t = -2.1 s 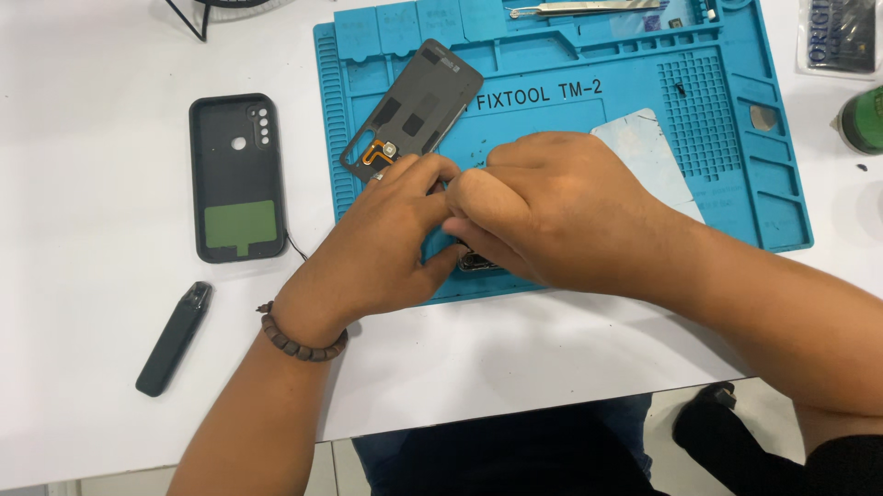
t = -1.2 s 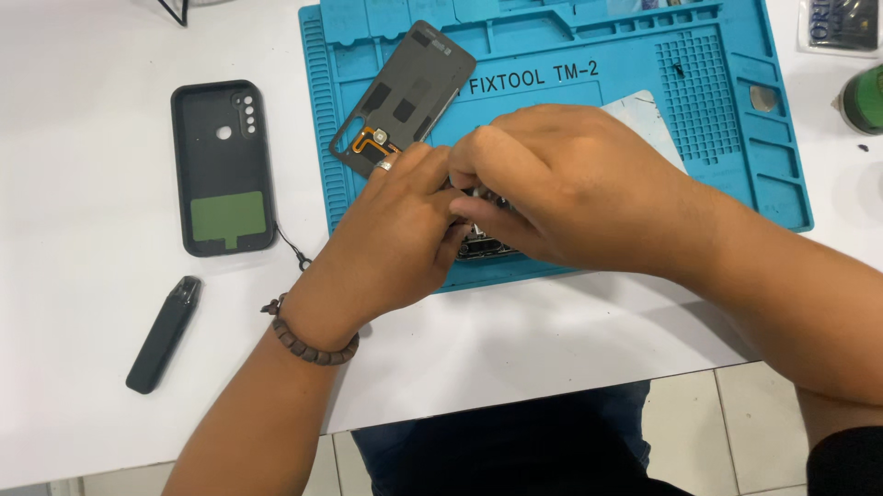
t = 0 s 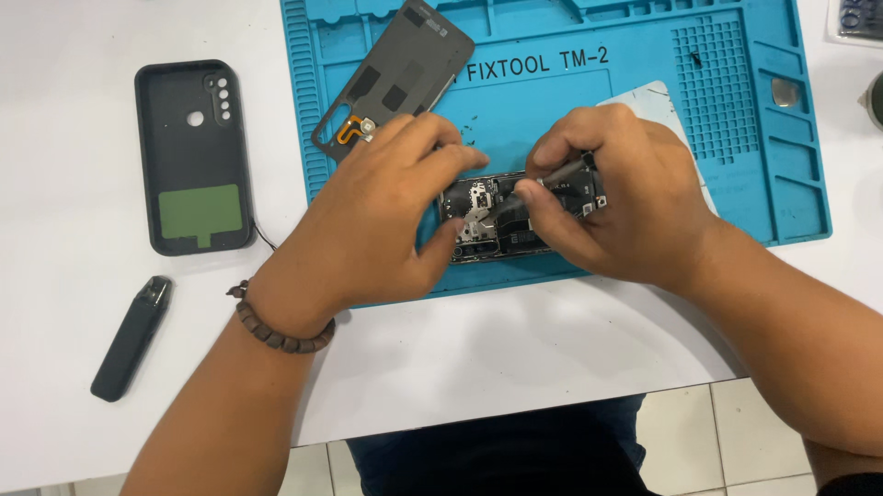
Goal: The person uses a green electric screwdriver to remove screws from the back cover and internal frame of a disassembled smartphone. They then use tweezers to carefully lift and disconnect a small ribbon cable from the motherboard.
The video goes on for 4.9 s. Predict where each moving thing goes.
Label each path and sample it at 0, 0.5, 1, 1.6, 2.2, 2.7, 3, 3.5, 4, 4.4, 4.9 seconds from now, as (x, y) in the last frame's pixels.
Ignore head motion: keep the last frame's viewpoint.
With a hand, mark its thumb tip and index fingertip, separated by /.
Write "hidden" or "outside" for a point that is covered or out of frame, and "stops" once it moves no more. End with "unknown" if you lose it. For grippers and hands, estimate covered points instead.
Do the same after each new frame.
silver precision screwdriver with black cap: (541, 186) (536, 198) (524, 204) (507, 213) (529, 209) (624, 162) (540, 227) (531, 232) (521, 236) (510, 240) hidden
left hand: (459, 220)/(480, 165) (470, 274)/(473, 192) (466, 269)/(466, 208) (469, 265)/(470, 200) (470, 256)/(474, 209) (468, 165)/(459, 183) (460, 129)/(464, 123) (460, 207)/(443, 189) (457, 232)/(439, 208) (462, 240)/(445, 202) (467, 243)/(470, 190)
right hand: (530, 180)/(555, 149) (518, 197)/(541, 168) (493, 223)/(490, 232) (465, 235)/(498, 200) (486, 210)/(522, 193) (566, 148)/(622, 148) (502, 218)/(544, 203) (487, 244)/(527, 235) (488, 264)/(529, 220) (471, 276)/(513, 222) (472, 255)/(509, 257)

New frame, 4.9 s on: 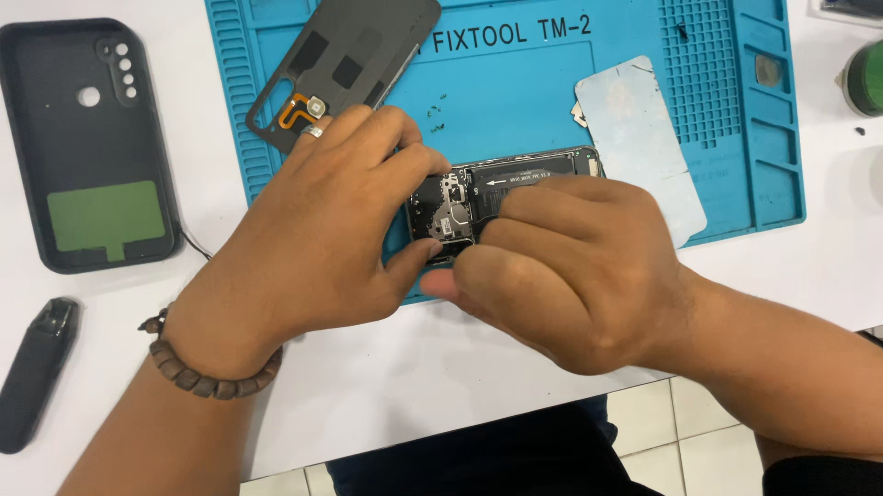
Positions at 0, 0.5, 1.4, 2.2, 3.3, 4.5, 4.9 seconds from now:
left hand: (438, 248)/(440, 187) (436, 245)/(440, 185) (432, 245)/(432, 194) (433, 107)/(401, 130) (418, 208)/(412, 181) stops
right hand: (446, 274)/(490, 274) (509, 264)/(475, 266) (469, 258)/(499, 226) (523, 149)/(573, 152) (408, 273)/(451, 271) (410, 280)/(466, 263) (414, 293)/(481, 239)

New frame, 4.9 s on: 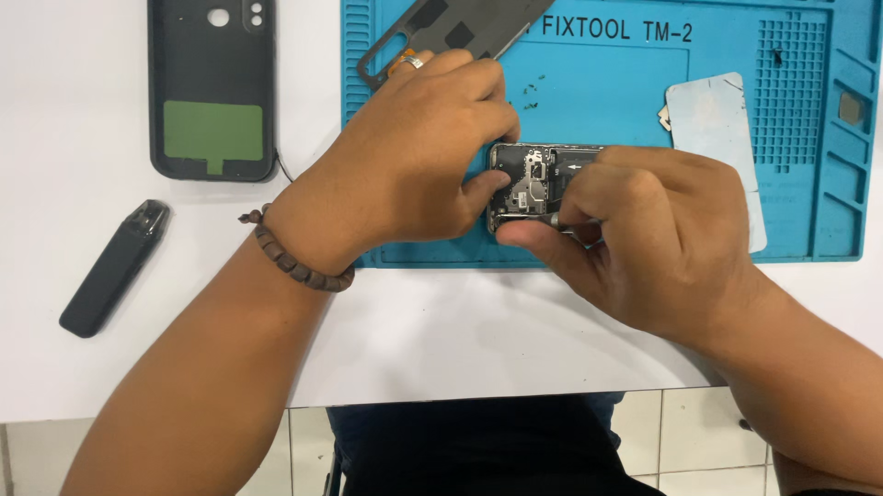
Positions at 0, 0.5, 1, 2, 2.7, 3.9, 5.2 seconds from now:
silver precision screwdriver with black cap: hidden hidden hidden (565, 221) (691, 116) (562, 179) (564, 198)
left hand: (503, 179)/(499, 153) (503, 177)/(497, 156) (503, 179)/(501, 153) (500, 178)/(510, 140) (527, 102)/(519, 112) (507, 105)/(490, 118) (514, 117)/(489, 126)
right hand: (505, 247)/(585, 204) (516, 229)/(576, 225) (543, 234)/(565, 224) (550, 226)/(590, 218) (661, 101)/(736, 93) (567, 192)/(551, 164) (544, 197)/(563, 186)

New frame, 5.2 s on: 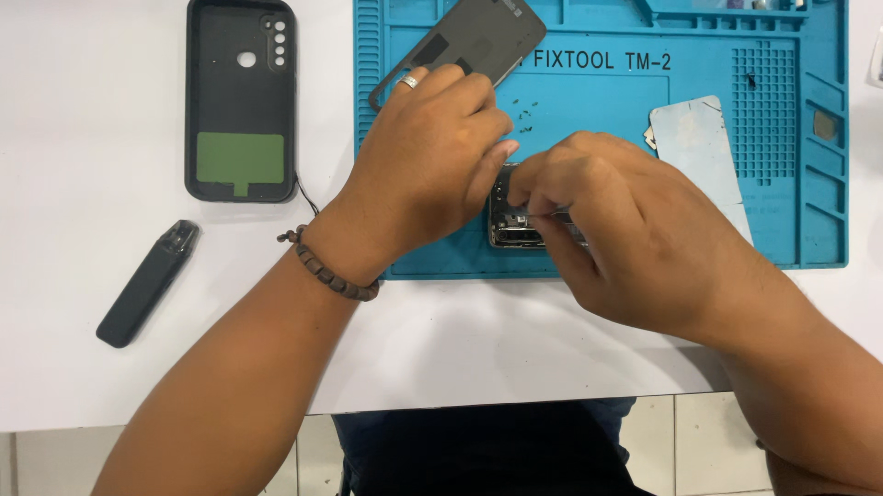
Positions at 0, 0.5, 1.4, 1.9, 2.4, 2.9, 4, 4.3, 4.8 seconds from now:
silver precision screwdriver with black cap: (555, 212) (555, 191) (564, 193) (554, 192) (558, 193) (578, 166) (672, 91) (692, 80) (772, 54)
left hand: (510, 141)/(488, 150) (509, 143)/(484, 152) (510, 147)/(484, 153) (510, 147)/(484, 152) (510, 148)/(485, 153) (508, 146)/(499, 144) (526, 142)/(528, 160) (521, 141)/(524, 157) (522, 127)/(522, 143)
right hand: (538, 212)/(553, 201) (517, 231)/(553, 179) (514, 213)/(570, 181) (537, 208)/(564, 178) (539, 218)/(555, 183) (554, 177)/(605, 140) (667, 77)/(748, 45) (686, 65)/(773, 38) (797, 30)/(780, 37)

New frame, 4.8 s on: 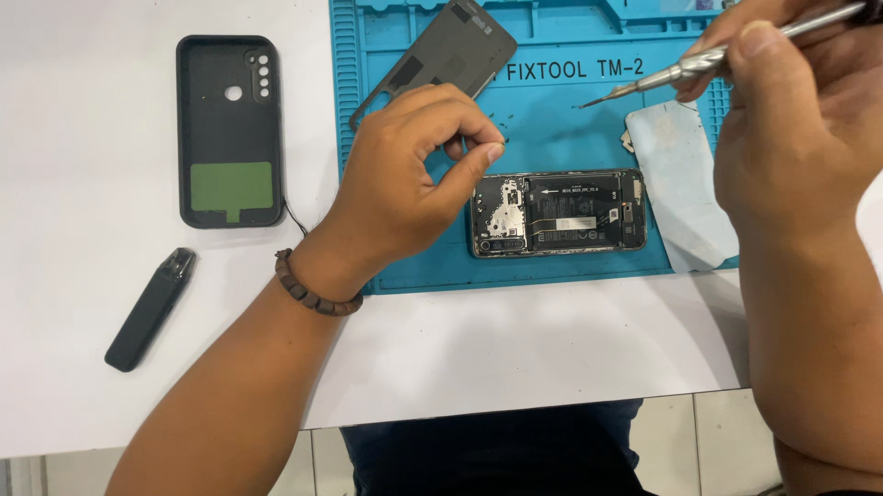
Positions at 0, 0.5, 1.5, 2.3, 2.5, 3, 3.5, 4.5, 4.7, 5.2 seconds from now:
silver precision screwdriver with black cap: (724, 58) (663, 90) (549, 155) (545, 156) (570, 138) (710, 55) (713, 71) (688, 70) stops
left hand: (486, 144)/(487, 159) (494, 139)/(500, 132) (361, 63)/(340, 72) (404, 83)/(381, 93) (436, 144)/(458, 123) (481, 127)/(482, 134) (510, 181)/(516, 144) (504, 271)/(483, 208) (505, 273)/(484, 213) (505, 272)/(481, 216)
right hand: (744, 35)/(731, 42) (672, 60)/(733, 33) (530, 146)/(565, 122) (534, 143)/(568, 117) (560, 117)/(604, 93) (692, 33)/(737, 41) (704, 75)/(716, 69) (647, 95)/(586, 114) (650, 90)/(580, 119) (641, 98)/(582, 120)

